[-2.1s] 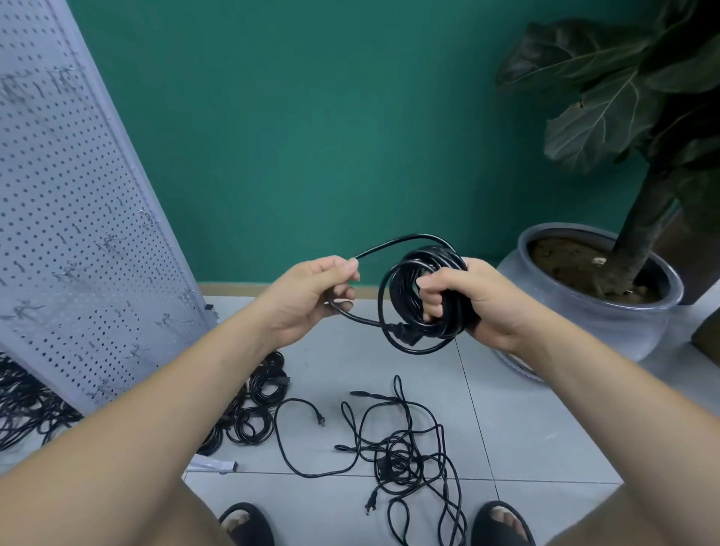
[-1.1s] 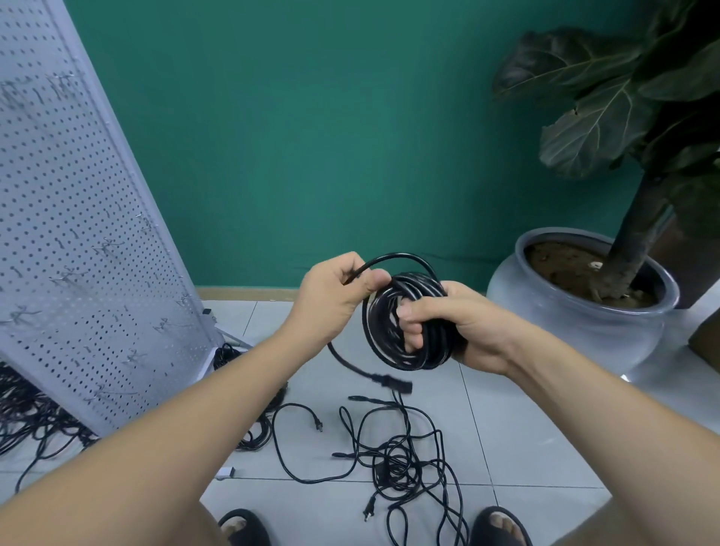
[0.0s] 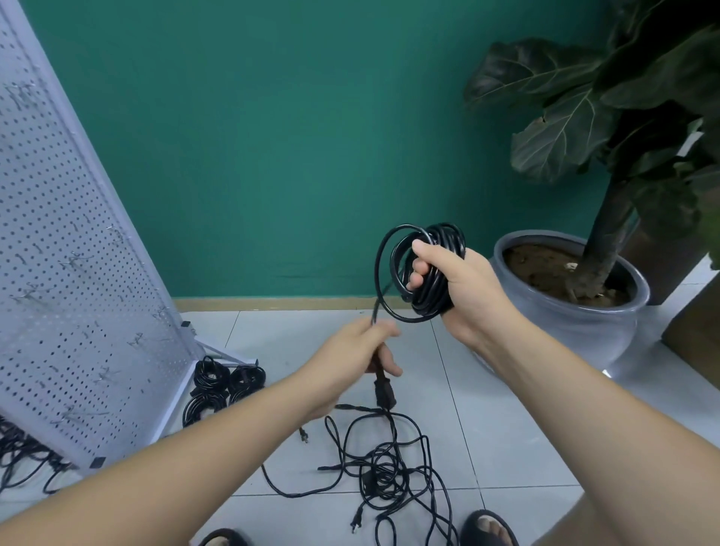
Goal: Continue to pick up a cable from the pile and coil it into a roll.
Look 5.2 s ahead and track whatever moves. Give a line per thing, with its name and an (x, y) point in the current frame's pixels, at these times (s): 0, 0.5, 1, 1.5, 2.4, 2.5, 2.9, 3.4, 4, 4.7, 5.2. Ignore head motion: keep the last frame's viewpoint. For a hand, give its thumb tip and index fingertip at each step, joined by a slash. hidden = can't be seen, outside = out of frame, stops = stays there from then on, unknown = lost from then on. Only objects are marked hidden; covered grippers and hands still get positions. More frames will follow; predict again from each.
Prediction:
thick black coiled power cable: (425, 272) (410, 279) (397, 300) (424, 266) (385, 290) (385, 285) (380, 286) (365, 300) (345, 304) (352, 305) (344, 293)
left hand: (391, 325)/(396, 334) (365, 306)/(379, 327) (311, 277)/(313, 304) (389, 364)/(383, 369) (392, 294)/(393, 296) (394, 299)/(390, 303) (394, 318)/(362, 303) (383, 316)/(370, 246) (348, 288)/(339, 252) (353, 301)/(348, 253) (341, 292)/(339, 251)
right hand: (413, 248)/(422, 255) (400, 254)/(411, 263) (382, 285)/(397, 289) (405, 242)/(410, 270) (408, 241)/(355, 280) (422, 230)/(357, 270) (417, 232)/(347, 275) (375, 254)/(342, 286) (374, 305)/(368, 313) (365, 318)/(384, 321) (372, 307)/(360, 297)

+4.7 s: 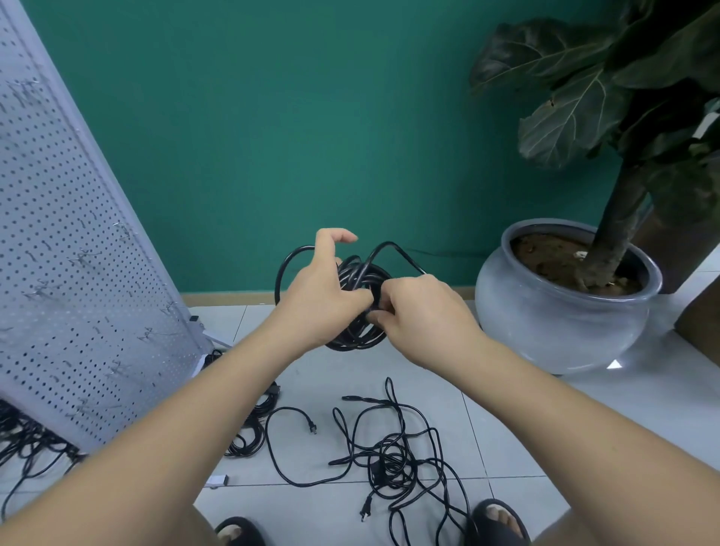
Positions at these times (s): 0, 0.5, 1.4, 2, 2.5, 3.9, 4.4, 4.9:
thick black coiled power cable: (357, 296) (348, 284) (354, 277) (385, 308) (378, 310) (388, 300) (391, 312) (396, 323)
left hand: (357, 292)/(351, 244) (345, 283)/(343, 241) (361, 293)/(356, 246) (365, 311)/(371, 234) (340, 292)/(332, 258) (362, 304)/(347, 294) (305, 226)/(304, 237) (271, 191)/(289, 228)
right hand: (370, 309)/(389, 312) (377, 298)/(365, 288) (368, 302)/(368, 302) (366, 287)/(368, 299) (371, 296)/(374, 305) (384, 313)/(395, 299) (397, 320)/(400, 309) (402, 323)/(418, 314)

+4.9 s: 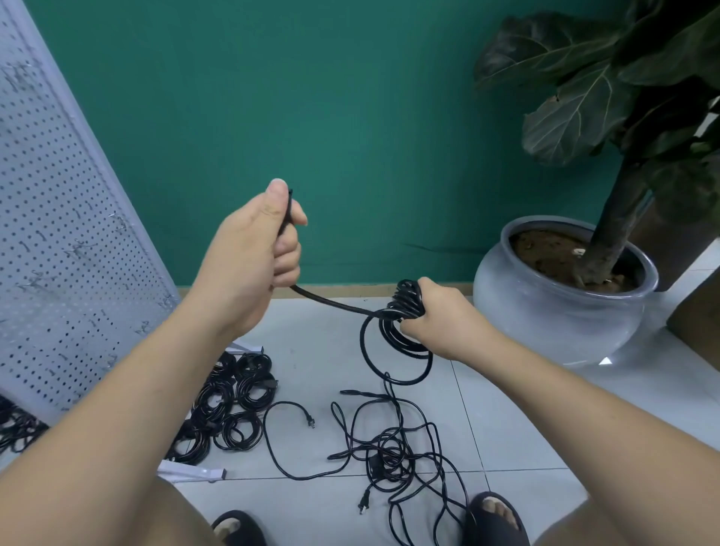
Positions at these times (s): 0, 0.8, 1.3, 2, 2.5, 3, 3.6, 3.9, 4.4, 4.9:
thick black coiled power cable: (402, 317) (383, 326) (354, 339) (389, 301) (393, 291) (433, 280) (434, 265) (390, 289) (379, 330) (387, 321)
left hand: (279, 183)/(297, 221) (326, 243)/(316, 246) (352, 309)/(365, 311) (377, 331)/(381, 349) (394, 310)/(367, 324) (388, 352)/(360, 362) (341, 362)/(327, 372) (341, 349)/(337, 354) (361, 316)/(361, 311) (393, 330)/(387, 304)
right hand: (406, 318)/(423, 309) (399, 333)/(393, 315) (386, 346)/(371, 332) (393, 311)/(402, 298) (393, 295)/(408, 290) (434, 244)/(444, 264) (443, 224)/(444, 248) (388, 250)/(392, 271) (369, 284)/(366, 311) (379, 267)/(402, 296)

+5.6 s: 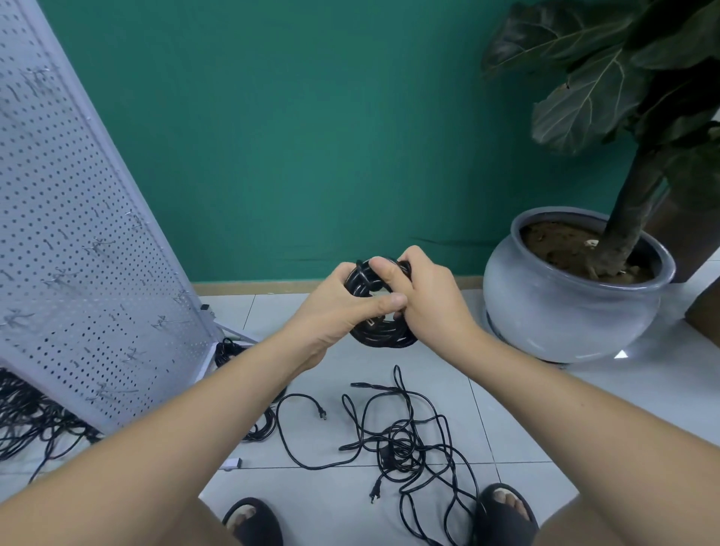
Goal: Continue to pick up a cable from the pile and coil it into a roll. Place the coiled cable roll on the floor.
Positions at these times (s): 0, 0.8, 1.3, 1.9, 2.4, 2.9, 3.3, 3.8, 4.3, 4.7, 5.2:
thick black coiled power cable: (380, 304) (373, 270) (373, 268) (284, 317) (244, 422) (299, 363) stops
left hand: (407, 303)/(379, 281) (362, 276)/(334, 284) (355, 281)/(333, 313) (225, 330)/(232, 343) (205, 400)/(228, 402) (268, 344)/(277, 348) (278, 341)/(279, 348) (322, 350)/(326, 350) (379, 412)/(381, 411) (376, 469)/(381, 453) (390, 449)/(384, 436)
right hand: (375, 259)/(401, 280) (371, 236)/(399, 250) (379, 217)/(401, 244) (270, 279)/(294, 294) (236, 373)/(247, 389) (300, 332)/(304, 352) (312, 349)/(316, 361) (362, 350)/(361, 356) (397, 443)/(401, 444) (395, 463)/(401, 454) (427, 433)/(436, 437)

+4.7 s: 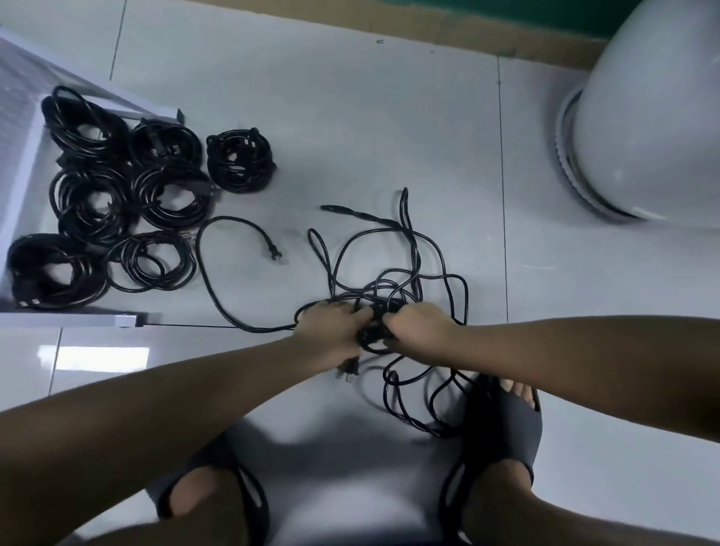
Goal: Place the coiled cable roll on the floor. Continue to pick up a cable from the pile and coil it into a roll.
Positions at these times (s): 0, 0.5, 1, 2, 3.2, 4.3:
thin black power cable: (382, 319) (411, 316) (417, 311) outside hidden hidden
left hand: (358, 345)/(365, 322) (381, 324)/(374, 304) (404, 324)/(398, 313) unknown
right hand: (385, 339)/(393, 324) (444, 313)/(458, 322) (445, 301)/(454, 313) unknown

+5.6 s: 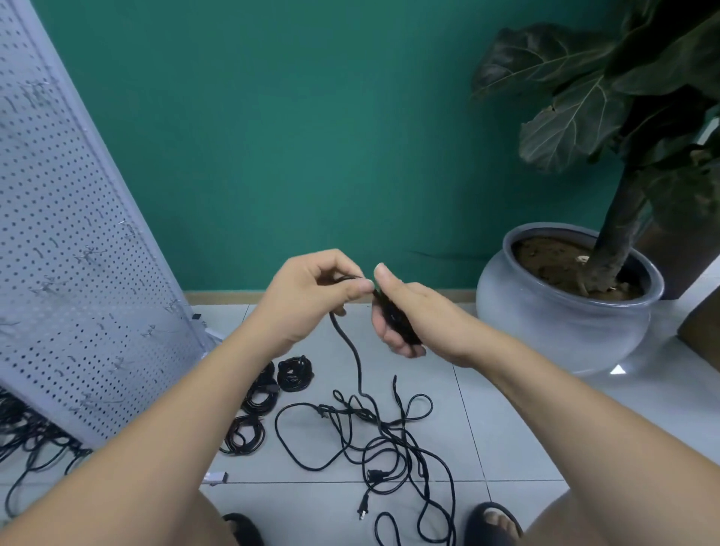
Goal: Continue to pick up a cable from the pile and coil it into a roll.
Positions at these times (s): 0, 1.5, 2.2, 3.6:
thin black power cable: (393, 317) (403, 333) (426, 282) (407, 286)
left hand: (369, 287)/(357, 288) (388, 302)/(369, 303) (427, 352)/(415, 381) (407, 330)/(407, 348)
right hand: (374, 269)/(389, 333) (384, 274)/(393, 339) (422, 210)/(418, 260) (391, 222)/(408, 263)

